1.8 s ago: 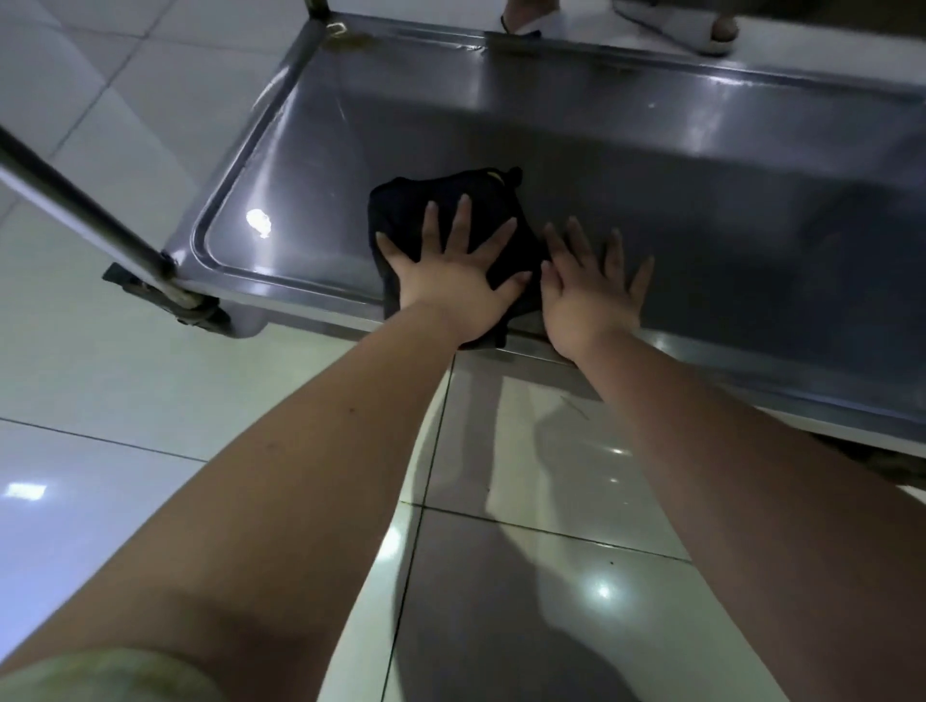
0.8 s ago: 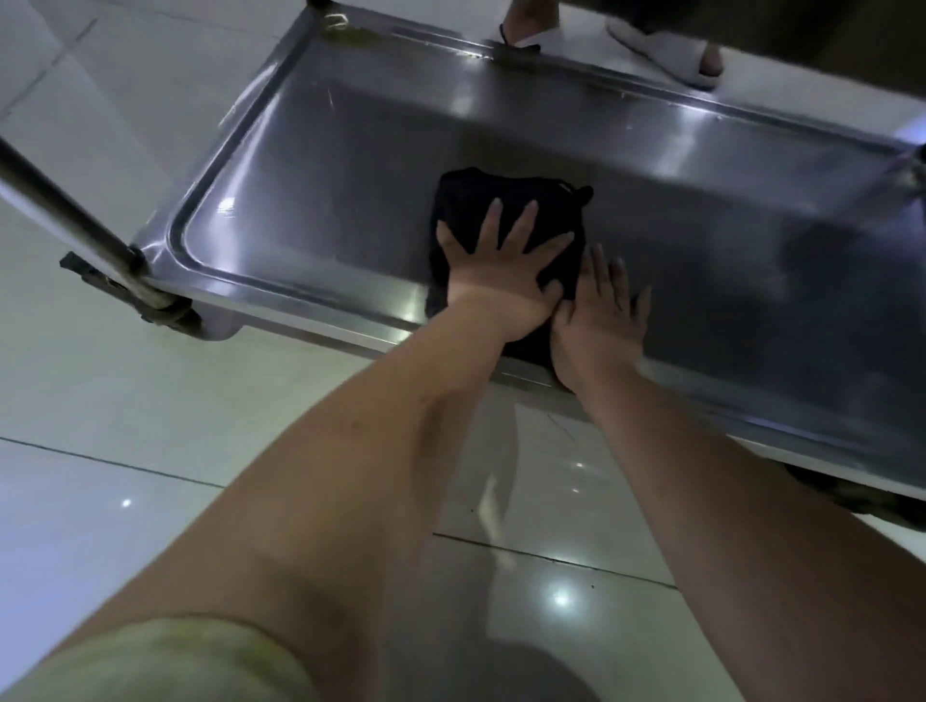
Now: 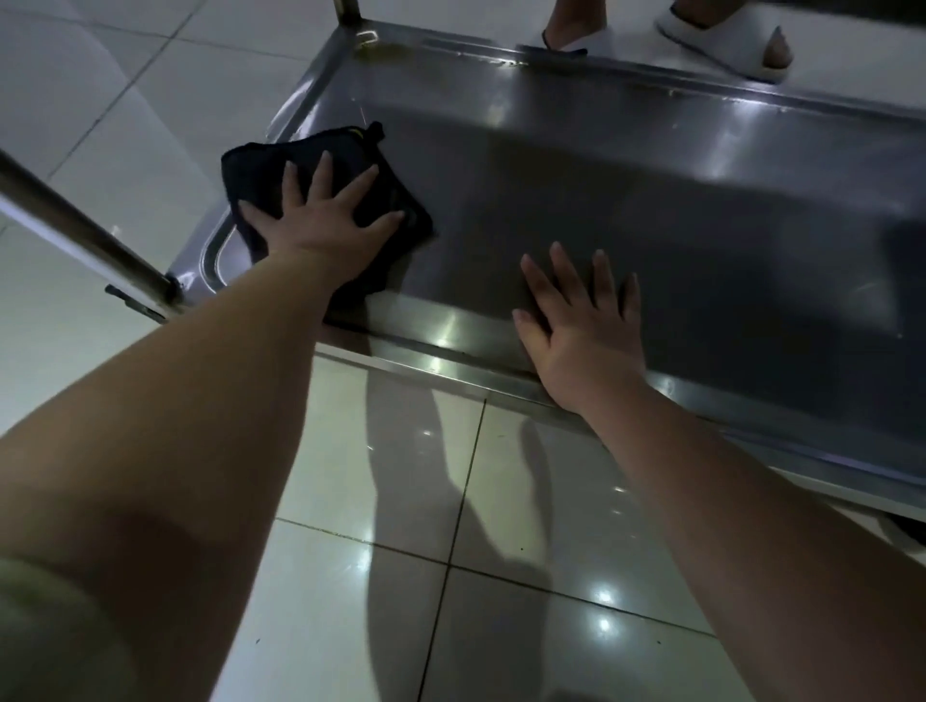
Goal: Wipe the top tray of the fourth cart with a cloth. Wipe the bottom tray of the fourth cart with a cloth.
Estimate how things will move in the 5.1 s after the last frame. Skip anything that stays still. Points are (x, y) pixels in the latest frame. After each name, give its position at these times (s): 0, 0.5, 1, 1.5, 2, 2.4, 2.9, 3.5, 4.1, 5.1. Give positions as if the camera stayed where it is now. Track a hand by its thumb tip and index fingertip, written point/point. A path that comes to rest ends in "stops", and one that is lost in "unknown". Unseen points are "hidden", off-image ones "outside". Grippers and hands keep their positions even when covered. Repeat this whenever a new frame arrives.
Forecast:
black and yellow cloth: (321, 211) (538, 212) (278, 261) (741, 368) (798, 397) (805, 404) (839, 480) outside hidden hidden
left hand: (401, 217)/(374, 171) (574, 242)/(592, 190) (356, 281)/(336, 223) (830, 443)/(798, 352) (766, 378)/(715, 320) (763, 404)/(719, 365) (877, 439)/outside (868, 384)/(874, 382) unknown
right hand: (519, 310)/(531, 254) (551, 277)/(572, 225) (523, 302)/(531, 260) (795, 322)/(762, 290) (817, 399)/(800, 347) (859, 439)/(820, 377) (888, 459)/(880, 404) outside unknown

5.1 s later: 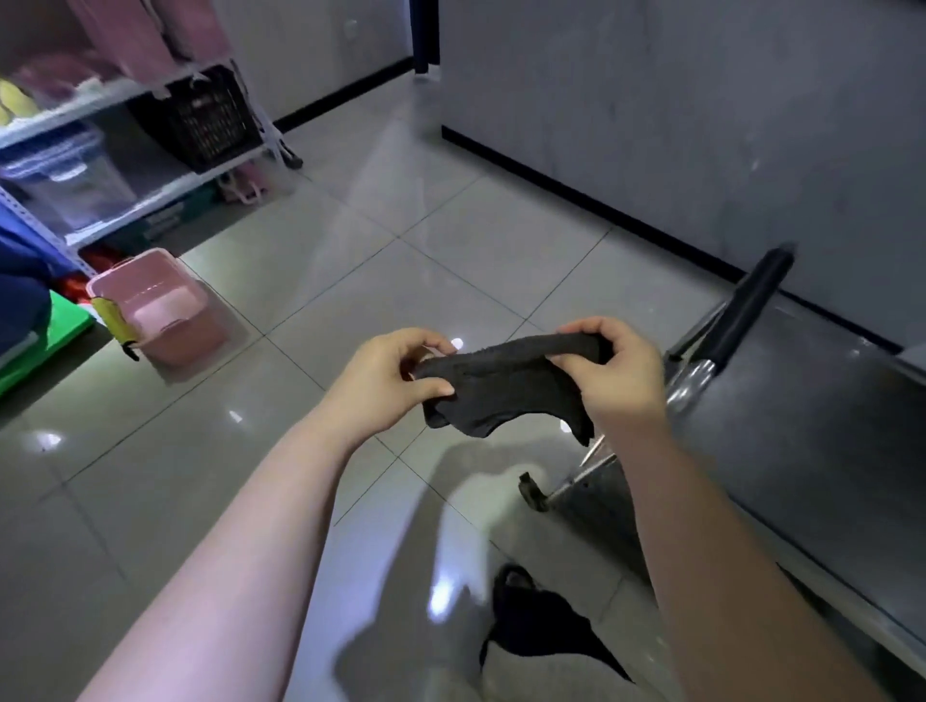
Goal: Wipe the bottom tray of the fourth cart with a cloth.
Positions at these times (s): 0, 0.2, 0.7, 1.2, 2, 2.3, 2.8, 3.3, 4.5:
black and yellow cloth: (509, 385) (509, 271) (559, 115) (705, 73) outside outside outside outside (697, 450)
left hand: (451, 391)/(455, 357) (448, 247)/(455, 219) (521, 81)/(527, 66) (699, 43)/(708, 28) outside outside outside outside (732, 479)/(721, 488)
right hand: (554, 352)/(560, 329) (553, 246)/(558, 227) (594, 96)/(603, 82) (734, 82)/(745, 71) outside outside outside outside (695, 439)/(692, 451)

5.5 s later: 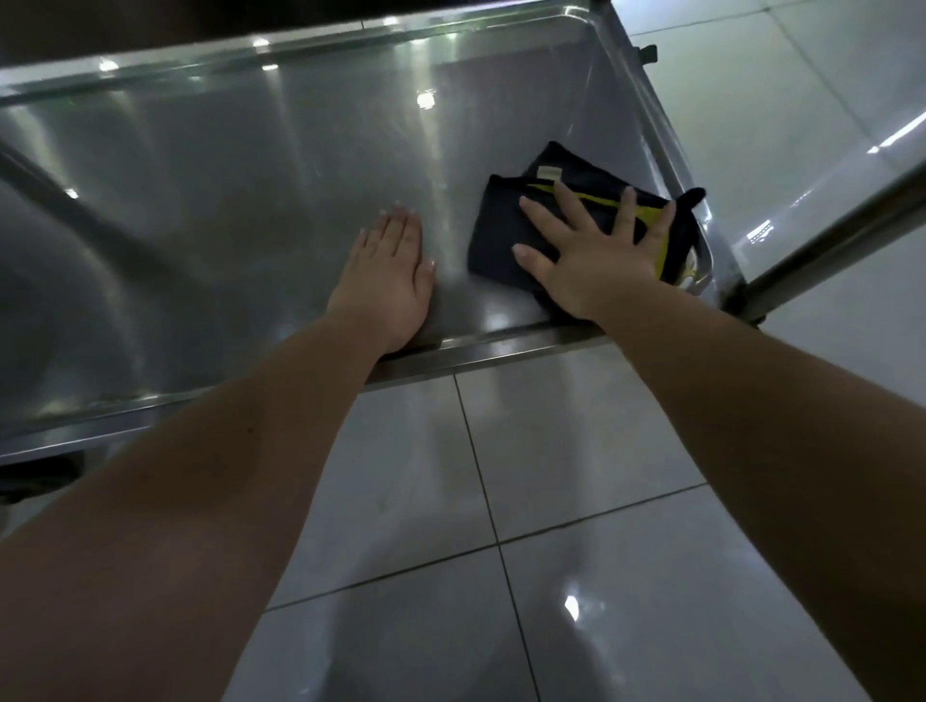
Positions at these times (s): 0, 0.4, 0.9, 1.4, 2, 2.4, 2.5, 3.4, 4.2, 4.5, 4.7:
black and yellow cloth: (582, 232) (585, 268) (620, 228) (499, 214) (489, 285) (574, 246) (611, 235) (607, 246) (291, 317) (142, 356) (304, 332)
left hand: (424, 255)/(408, 210) (414, 260)/(413, 209) (417, 257)/(412, 212) (394, 254)/(402, 229) (384, 250)/(404, 218) (339, 256)/(342, 220) (339, 255)/(341, 217) (343, 260)/(347, 220) (360, 311)/(336, 253) (214, 336)/(181, 288) (373, 324)/(353, 266)
right hand: (516, 244)/(530, 193) (509, 273)/(534, 222) (553, 228)/(577, 181) (431, 229)/(443, 181) (410, 311)/(424, 252) (515, 259)/(525, 208) (547, 237)/(563, 190) (532, 241)/(556, 195) (404, 304)/(417, 251) (402, 312)/(416, 257) (413, 305)/(426, 257)

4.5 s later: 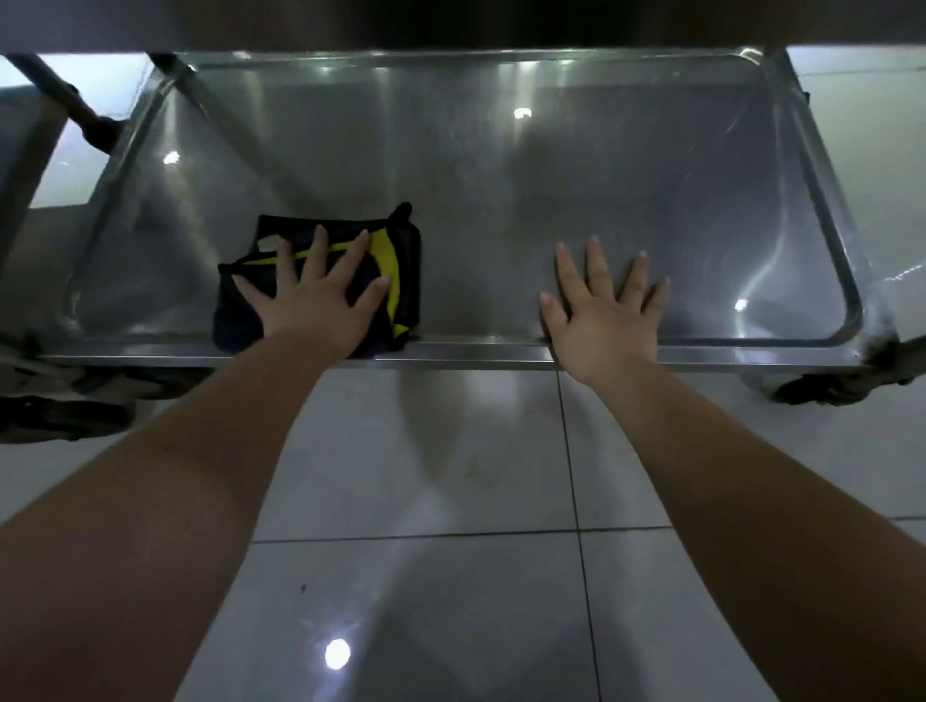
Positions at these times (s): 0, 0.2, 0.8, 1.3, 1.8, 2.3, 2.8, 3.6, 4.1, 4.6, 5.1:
black and yellow cloth: (321, 285) (457, 292) (478, 277) (481, 231) (298, 240) (477, 242) (371, 259) (178, 283) (266, 279) (200, 284) (174, 266)
left hand: (382, 280)/(360, 234) (523, 295)/(512, 242) (548, 284)/(535, 229) (550, 232)/(544, 190) (353, 226)/(330, 193) (539, 242)/(529, 198) (429, 251)/(423, 208) (231, 268)/(214, 226) (315, 272)/(302, 225) (256, 269)/(237, 227) (228, 247)/(207, 205)
right hand: (548, 290)/(566, 244) (560, 285)/(575, 245) (571, 231)/(566, 225) (558, 245)/(573, 199) (545, 257)/(561, 214) (568, 255)/(585, 212) (453, 255)/(462, 209) (358, 270)/(367, 227) (366, 268)/(375, 226) (289, 274)/(291, 231) (297, 268)/(307, 227)

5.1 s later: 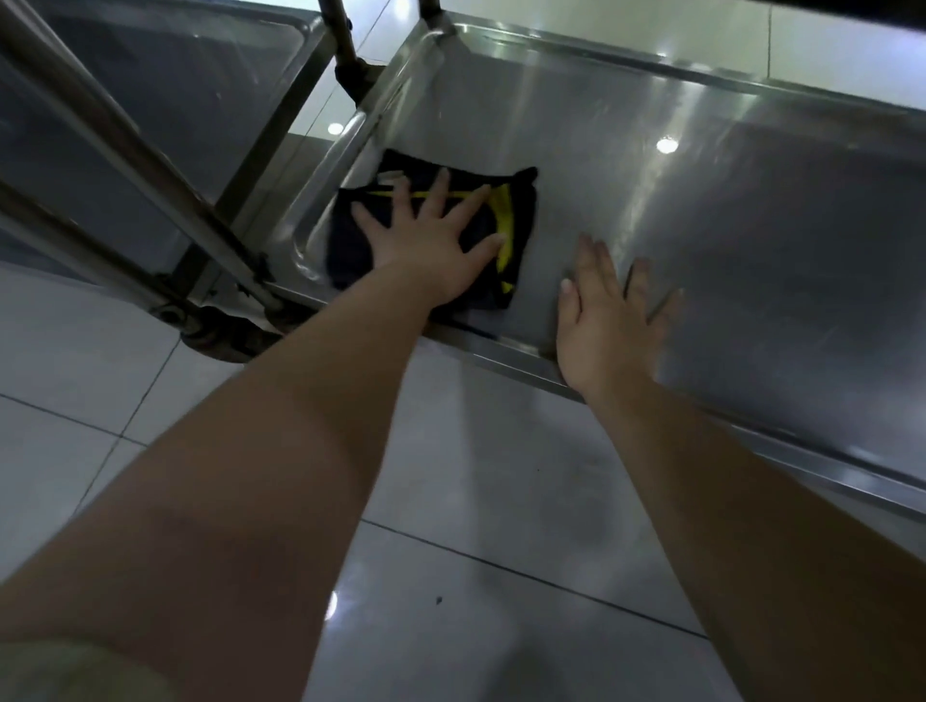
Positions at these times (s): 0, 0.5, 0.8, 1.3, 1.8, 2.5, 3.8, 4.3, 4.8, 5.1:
black and yellow cloth: (431, 236) (580, 227) (439, 183) (604, 202) (380, 211) (825, 408) outside hidden hidden hidden
left hand: (497, 234)/(481, 183) (648, 247)/(646, 196) (505, 182)/(478, 141) (672, 216)/(664, 166) (445, 209)/(426, 163) (923, 463)/(870, 377) outside unknown
right hand: (571, 280)/(589, 237) (646, 258)/(668, 217) (627, 274)/(646, 231) (630, 278)/(682, 248) (629, 281)/(678, 247) (896, 349)/(866, 321) outside unknown

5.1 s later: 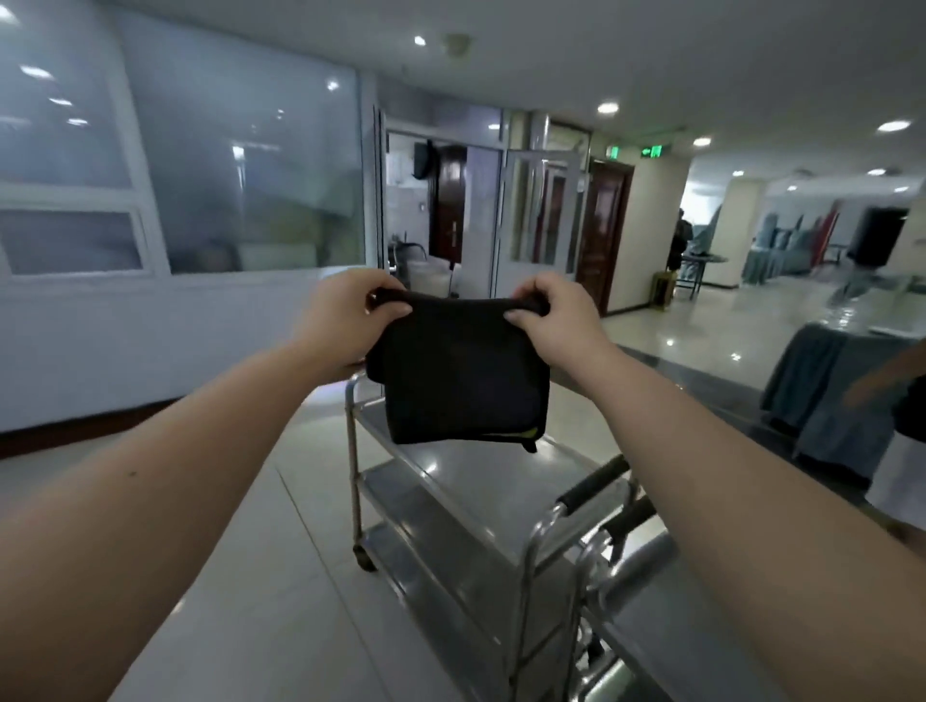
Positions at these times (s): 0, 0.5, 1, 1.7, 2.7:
black and yellow cloth: (463, 368) (317, 237) (322, 233) (341, 275) (410, 362)
left hand: (405, 306)/(407, 301) (295, 188)/(297, 183) (303, 201)/(303, 198) (341, 262)/(339, 259) (411, 352)/(418, 352)
right hand: (503, 311)/(509, 303) (373, 197)/(371, 190) (353, 201)/(352, 198) (367, 268)/(368, 266) (423, 355)/(432, 353)

